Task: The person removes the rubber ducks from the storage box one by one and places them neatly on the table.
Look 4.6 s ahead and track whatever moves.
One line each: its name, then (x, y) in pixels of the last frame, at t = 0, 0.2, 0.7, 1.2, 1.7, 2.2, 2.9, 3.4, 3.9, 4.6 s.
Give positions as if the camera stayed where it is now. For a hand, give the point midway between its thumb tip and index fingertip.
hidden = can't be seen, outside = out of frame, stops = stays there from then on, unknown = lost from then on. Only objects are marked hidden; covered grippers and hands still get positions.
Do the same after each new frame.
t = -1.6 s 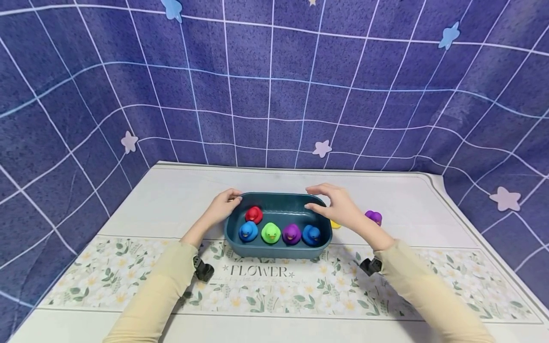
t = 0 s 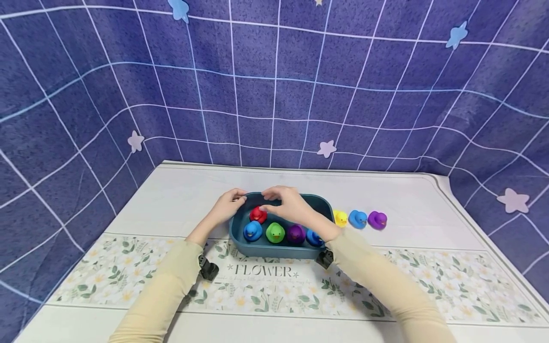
red rubber duck: (258, 215) (258, 215) (258, 215) (258, 214) (262, 219) (263, 219) (262, 213) (272, 213) (282, 214) (293, 211)
right hand: (255, 202) (251, 203) (248, 209) (251, 213) (256, 218) (256, 220) (255, 211) (264, 210) (275, 211) (286, 209)

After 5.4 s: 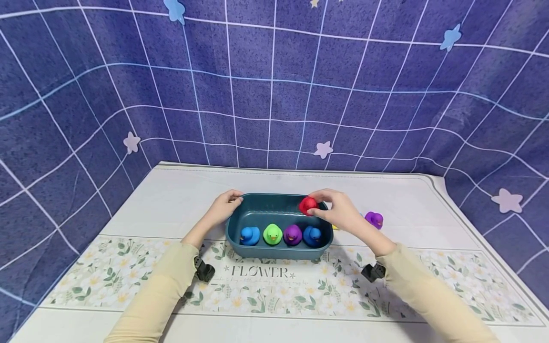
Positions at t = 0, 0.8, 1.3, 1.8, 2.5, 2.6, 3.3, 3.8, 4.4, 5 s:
red rubber duck: (309, 206) (327, 206) (336, 207) (347, 210) (366, 213) (368, 214) (380, 213) (386, 213) (392, 215) (392, 219)
right hand: (303, 204) (322, 204) (332, 205) (344, 207) (362, 211) (364, 211) (377, 211) (383, 211) (391, 213) (393, 217)

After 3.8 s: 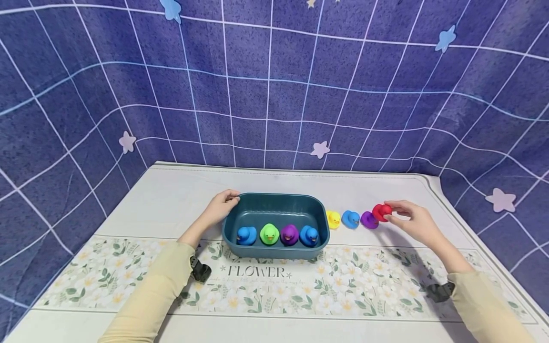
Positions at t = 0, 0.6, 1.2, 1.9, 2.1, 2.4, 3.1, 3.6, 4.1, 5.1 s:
right hand: (379, 210) (387, 213) (389, 216) (386, 220) (385, 216) (383, 209) (361, 209) (340, 208) (325, 209) (300, 221)

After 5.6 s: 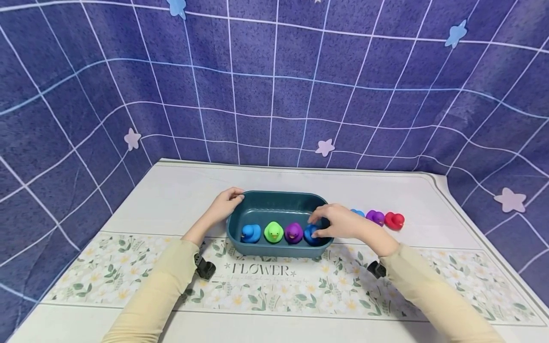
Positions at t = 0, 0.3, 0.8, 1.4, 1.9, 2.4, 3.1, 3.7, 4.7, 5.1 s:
blue rubber duck: (312, 233) (313, 234) (314, 233) (310, 227) (305, 221) (312, 221) (324, 219) (337, 220) (343, 233) (343, 237)
right hand: (304, 230) (305, 233) (308, 234) (302, 228) (299, 221) (307, 222) (319, 221) (332, 221) (338, 233) (337, 236)

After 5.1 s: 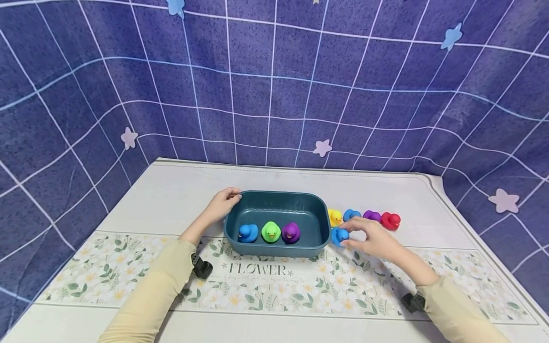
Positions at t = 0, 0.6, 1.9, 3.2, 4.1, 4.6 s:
right hand: (334, 236) (333, 239) (333, 231) (293, 225) (279, 229) (281, 232)

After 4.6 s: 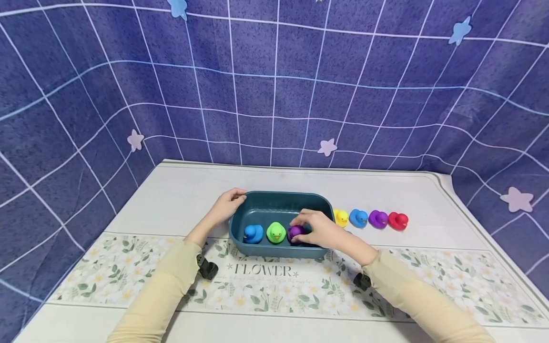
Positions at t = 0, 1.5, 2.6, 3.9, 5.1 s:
purple rubber duck: (296, 233) (294, 230) (314, 219) (341, 223) (363, 232)
right hand: (286, 233) (287, 231) (308, 219) (337, 223) (359, 232)

